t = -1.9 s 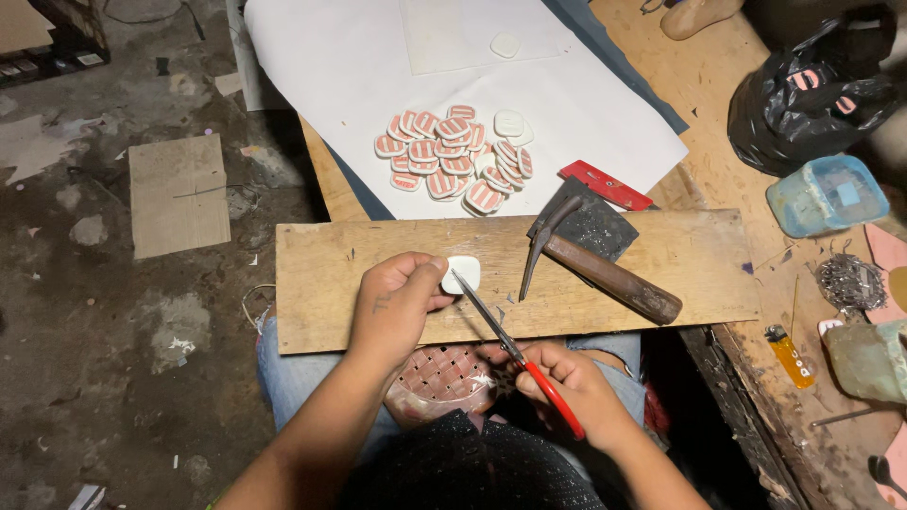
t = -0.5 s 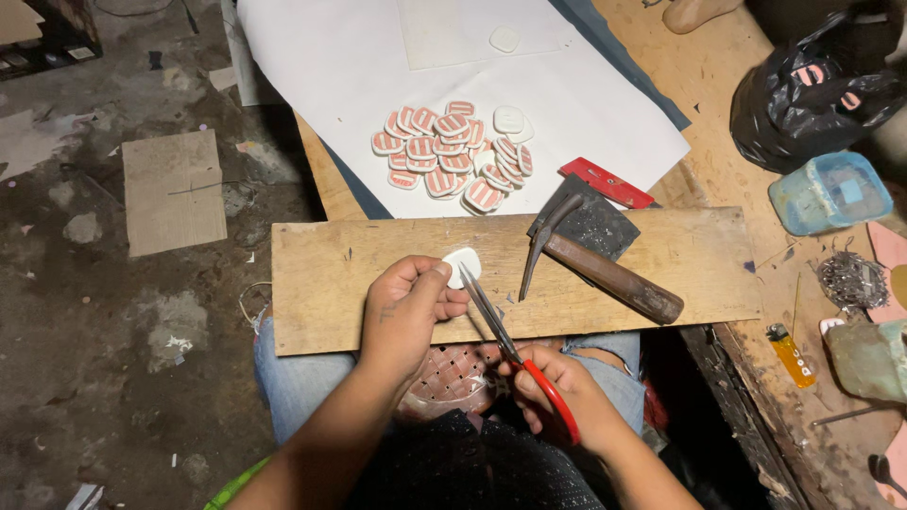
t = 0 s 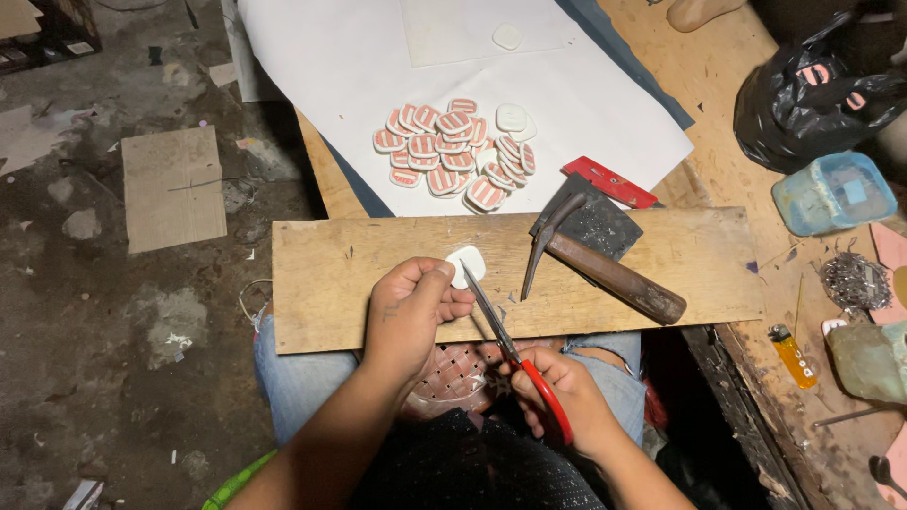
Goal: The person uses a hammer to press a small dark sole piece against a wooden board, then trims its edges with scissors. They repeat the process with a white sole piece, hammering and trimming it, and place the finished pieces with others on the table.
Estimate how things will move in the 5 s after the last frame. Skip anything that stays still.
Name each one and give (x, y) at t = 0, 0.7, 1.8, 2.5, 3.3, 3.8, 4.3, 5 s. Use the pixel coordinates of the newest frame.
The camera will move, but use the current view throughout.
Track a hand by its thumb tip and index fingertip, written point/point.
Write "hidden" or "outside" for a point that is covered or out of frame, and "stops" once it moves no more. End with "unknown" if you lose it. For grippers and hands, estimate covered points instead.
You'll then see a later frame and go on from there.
red-handled scissors: (513, 354) (519, 356) (517, 361) (518, 360) (528, 357) (702, 222) stops
wooden-handled hammer: (581, 258) (581, 258) (581, 258) (581, 258) (581, 258) (581, 258) (582, 260) (548, 343)
small white and pink slotted piece: (465, 266) (461, 271) (459, 265) (460, 274) (445, 263) (450, 265) (467, 274) (477, 278)
left hand: (445, 267)/(455, 274) (444, 261)/(455, 265) (451, 275)/(453, 247) (438, 256)/(452, 267) (425, 250)/(437, 256) (451, 272)/(449, 254) (456, 275)/(457, 261) (465, 285)/(466, 271)
right hand: (515, 374)/(505, 375) (526, 378)/(509, 379) (525, 381)/(506, 380) (524, 378)/(509, 381) (531, 380)/(531, 370) (695, 252)/(728, 245) (596, 284)/(614, 257) (527, 344)/(513, 299)

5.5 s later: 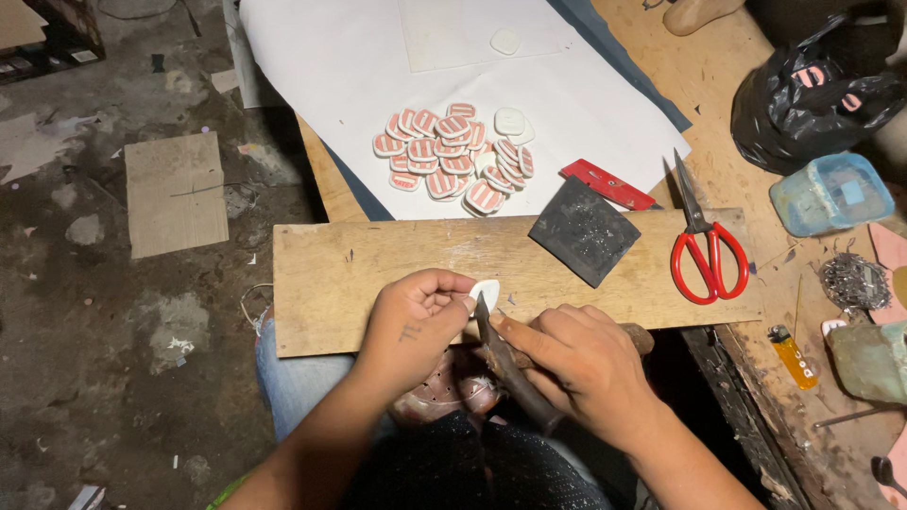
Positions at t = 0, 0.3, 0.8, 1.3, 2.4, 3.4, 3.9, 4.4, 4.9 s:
wooden-handled hammer: (533, 360) (550, 366) (573, 360) (578, 317) (539, 373) (556, 305) (526, 303) (540, 301) (529, 298)
small white and pink slotted piece: (483, 295) (492, 312) (481, 296) (511, 327) (495, 308) (474, 283) stops
left hand: (471, 303)/(477, 290) (470, 308)/(479, 302) (464, 307)/(471, 283) (489, 322)/(498, 294) (486, 317)/(489, 309) (456, 304)/(462, 288) (472, 307)/(463, 261) (474, 304)/(479, 279) (471, 304)/(467, 254)
right hand: (524, 370)/(503, 324) (528, 370)/(518, 325) (545, 360)/(553, 334) (539, 338)/(543, 322) (524, 378)/(519, 342) (556, 324)/(569, 289) (523, 325)/(506, 268) (539, 321)/(520, 268) (521, 314)/(508, 267)

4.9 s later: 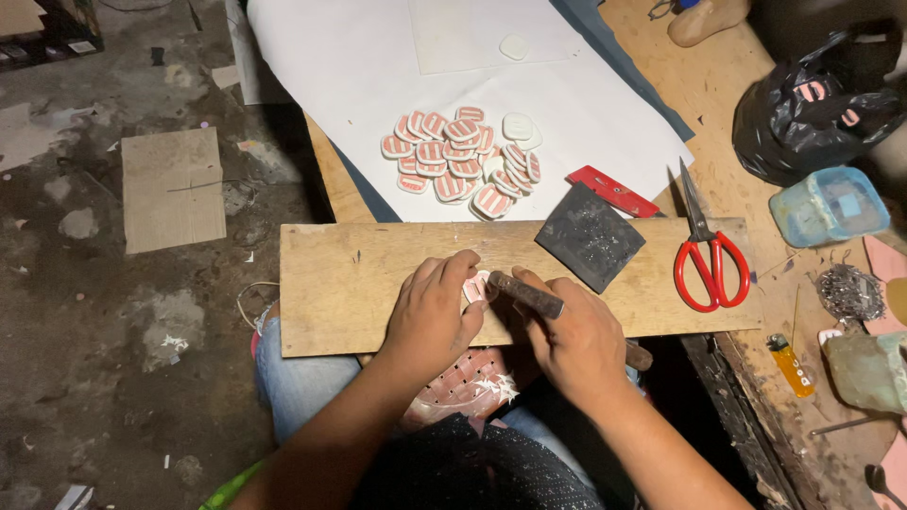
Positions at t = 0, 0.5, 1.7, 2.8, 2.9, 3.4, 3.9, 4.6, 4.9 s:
wooden-handled hammer: (536, 302) (526, 320) (559, 305) (550, 369) (551, 361) (539, 374) (545, 370) (551, 367) (539, 380)
small white and pink slotted piece: (478, 286) (479, 286) (480, 287) (498, 322) (497, 323) (489, 305) (502, 318) (488, 322) (486, 325)
left hand: (476, 306)/(473, 257) (472, 307)/(468, 259) (478, 310)/(468, 268) (482, 318)/(500, 302) (474, 322)/(496, 312) (472, 305)/(486, 283) (479, 325)/(501, 302) (479, 328)/(493, 316) (485, 331)/(494, 329)
right hand: (525, 318)/(515, 271) (522, 329)/(506, 283) (550, 316)/(532, 306) (526, 381)/(518, 347) (526, 372)/(517, 343) (519, 373)/(509, 344) (521, 376)/(512, 347) (524, 374)/(516, 353) (513, 374)/(510, 346)

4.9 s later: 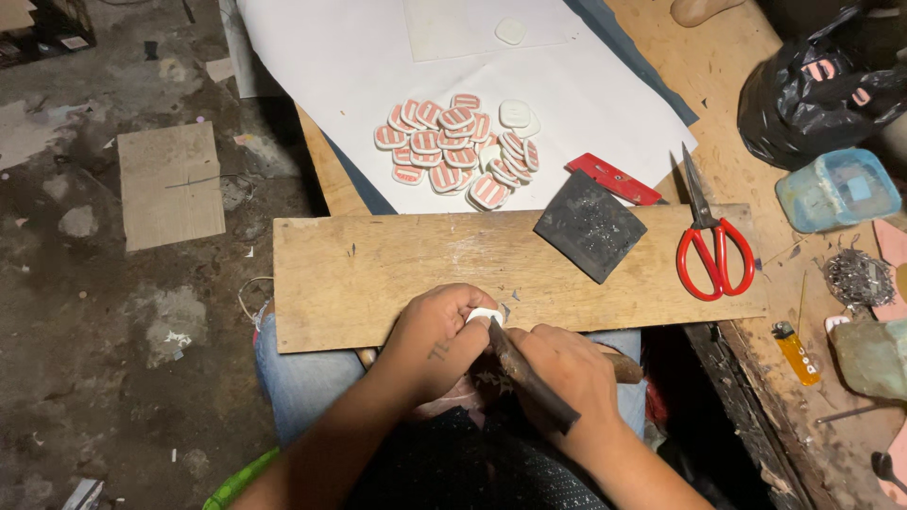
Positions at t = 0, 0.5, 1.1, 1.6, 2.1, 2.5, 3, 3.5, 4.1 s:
wooden-handled hammer: (539, 373) (543, 361) (542, 354) (533, 293) (526, 296) (524, 312) (526, 290) (516, 281) (496, 291)
small white and pink slotted piece: (485, 317) (488, 312) (481, 283) (473, 272) (472, 270) (477, 273) (476, 269) stops
left hand: (484, 324)/(493, 321) (469, 314)/(490, 305) (467, 289)/(468, 278) (466, 298)/(464, 275) (467, 290)/(465, 261) (465, 293)/(464, 260) (465, 295)/(474, 281) (470, 298)/(472, 285) (470, 302)/(472, 289)
right hand: (513, 367)/(509, 339) (514, 361)/(507, 340) (527, 363)/(526, 336) (511, 308)/(508, 270) (516, 316)/(506, 272) (521, 333)/(497, 298) (513, 309)/(500, 269) (500, 300)/(491, 263) (489, 302)/(477, 259)

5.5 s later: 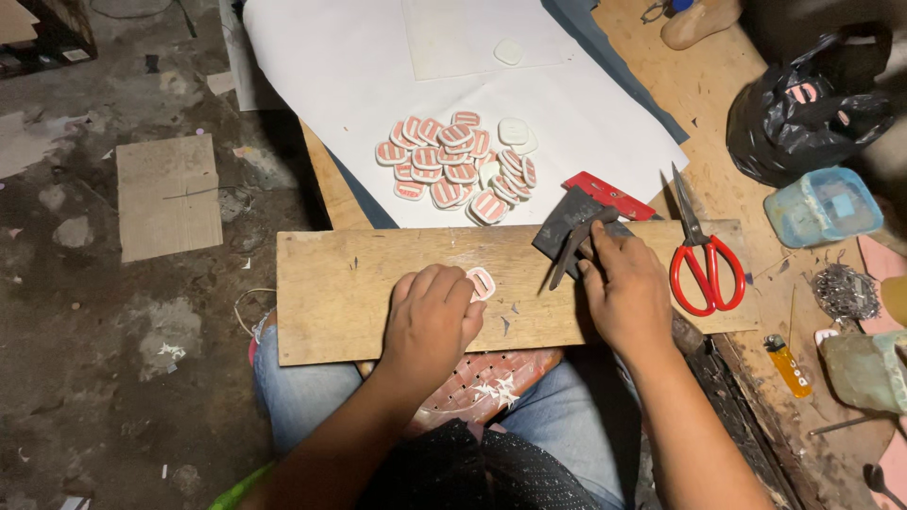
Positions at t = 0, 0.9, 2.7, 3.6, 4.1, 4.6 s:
small white and pink slotted piece: (480, 283) (491, 279) (512, 169) stops
smaller pale wooden plank: hidden hidden hidden (447, 373) (431, 369) (409, 361)
left hand: (478, 306)/(471, 292) (464, 296)/(470, 289) (358, 330)/(378, 314) (361, 324)/(376, 320) (360, 331)/(374, 321) (363, 335)/(384, 328)
right hand: (583, 265)/(593, 223) (503, 284)/(502, 271) unknown

